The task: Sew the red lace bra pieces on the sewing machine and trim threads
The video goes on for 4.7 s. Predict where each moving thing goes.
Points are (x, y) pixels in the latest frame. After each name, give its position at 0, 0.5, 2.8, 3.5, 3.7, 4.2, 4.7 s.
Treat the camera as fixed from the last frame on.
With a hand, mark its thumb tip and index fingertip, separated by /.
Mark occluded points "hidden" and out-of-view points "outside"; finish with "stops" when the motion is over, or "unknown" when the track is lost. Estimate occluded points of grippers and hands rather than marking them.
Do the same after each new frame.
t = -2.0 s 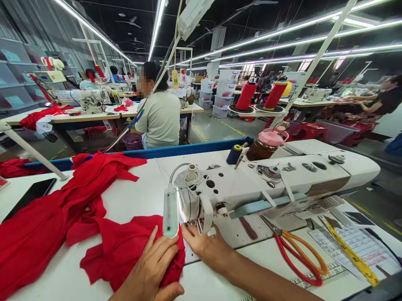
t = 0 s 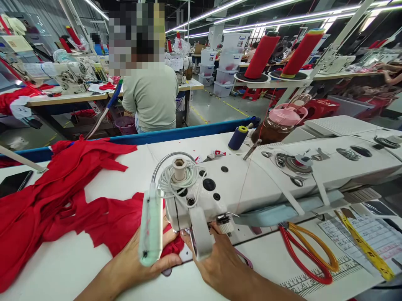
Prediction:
right hand: (198, 246)/(180, 227) (198, 249)/(182, 231) (199, 247)/(181, 231) (198, 245)/(183, 237) (197, 251)/(185, 249) (198, 253)/(185, 249) (197, 254)/(191, 257)

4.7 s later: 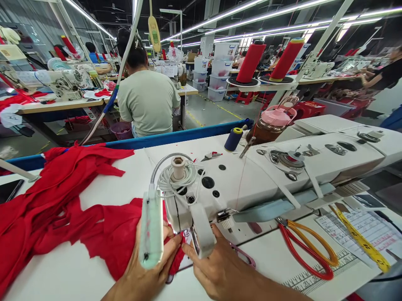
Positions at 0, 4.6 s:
red lace bra: (121, 234) (120, 245)
left hand: (167, 251)/(181, 235) (153, 262)/(171, 251)
right hand: (199, 257)/(193, 261) (213, 215)/(206, 216)

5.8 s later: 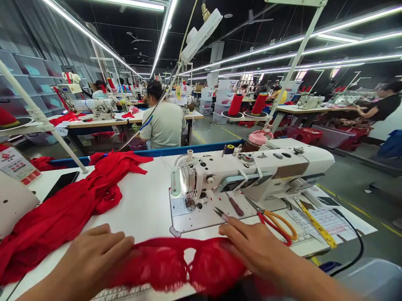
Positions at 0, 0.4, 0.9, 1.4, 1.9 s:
red lace bra: (185, 263) (170, 239) stops
left hand: (127, 258)/(130, 258) (157, 282)/(166, 267) (181, 272)/(184, 249) (178, 274)/(185, 251) (166, 262)/(173, 237)
right hand: (228, 243)/(224, 242) (212, 256)/(199, 251) (195, 249)/(187, 243) (185, 244)/(181, 240) (190, 254)/(182, 232)

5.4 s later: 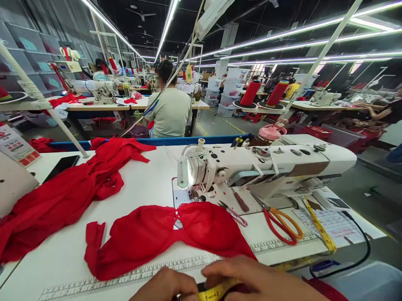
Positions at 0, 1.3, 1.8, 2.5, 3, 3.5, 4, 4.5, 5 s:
red lace bra: (173, 232) (170, 222) (170, 222) (168, 222) (170, 222) (170, 222) (170, 222) (172, 223) (175, 227)
yellow measuring tape: (217, 292) (192, 240) (207, 248) (195, 245) (195, 246) (195, 248) (195, 249) (322, 228) (322, 228)
left hand: (209, 299)/outside (172, 251)/(177, 238) (171, 253)/(175, 242) (170, 252)/(177, 239) (171, 250)/(176, 238) (169, 249)/(177, 239) (168, 250)/(176, 239) (168, 248)/(176, 237) (172, 235)/(176, 216)
right hand: (227, 300)/(214, 288) (190, 235)/(195, 242) (192, 220)/(186, 226) (192, 233)/(191, 236) (193, 235)/(192, 235) (197, 231)/(195, 231) (197, 233)/(196, 232) (208, 250)/(206, 250) (187, 237)/(181, 221)

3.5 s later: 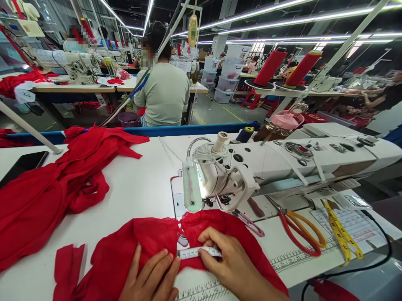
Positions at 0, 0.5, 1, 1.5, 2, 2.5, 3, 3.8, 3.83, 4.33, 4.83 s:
red lace bra: (171, 240) (171, 239) (173, 243) (178, 252) (190, 241) (189, 239) (189, 239) (187, 246) (186, 245) (182, 283) (169, 290)
yellow measuring tape: (198, 253) (197, 253) (344, 233) stops
left hand: (171, 278)/(180, 262) (170, 278)/(179, 262) (170, 278)/(179, 261) (175, 260)/(178, 234) (184, 256)/(186, 224) (183, 255)/(184, 223) (183, 255)/(184, 223) (177, 251)/(180, 213) (179, 251)/(181, 211) (171, 241)/(181, 248) (145, 272)/(163, 268)
right hand: (205, 250)/(203, 249) (205, 251)/(204, 251) (224, 283)/(221, 284) (194, 262)/(185, 241) (211, 267)/(201, 229) (211, 263)/(200, 227) (211, 263)/(201, 226) (220, 222)/(215, 214) (219, 220)/(216, 213) outside (214, 280)/(200, 279)

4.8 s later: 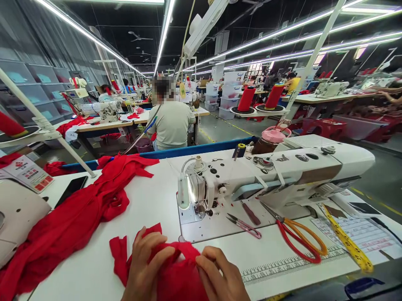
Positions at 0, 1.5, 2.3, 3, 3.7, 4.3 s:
red lace bra: (171, 268) (120, 221) (152, 232) (156, 219) (159, 216) (160, 212)
left hand: (155, 258)/(167, 254) (142, 248)/(154, 241) (185, 270)/(185, 238) (198, 250)/(194, 226) (195, 240)/(198, 226) (195, 234)/(198, 220)
right hand: (206, 268)/(195, 265) (151, 219)/(150, 223) (211, 221)/(200, 219) (201, 247)/(193, 240) (207, 240)/(194, 234) (211, 237)/(195, 229)

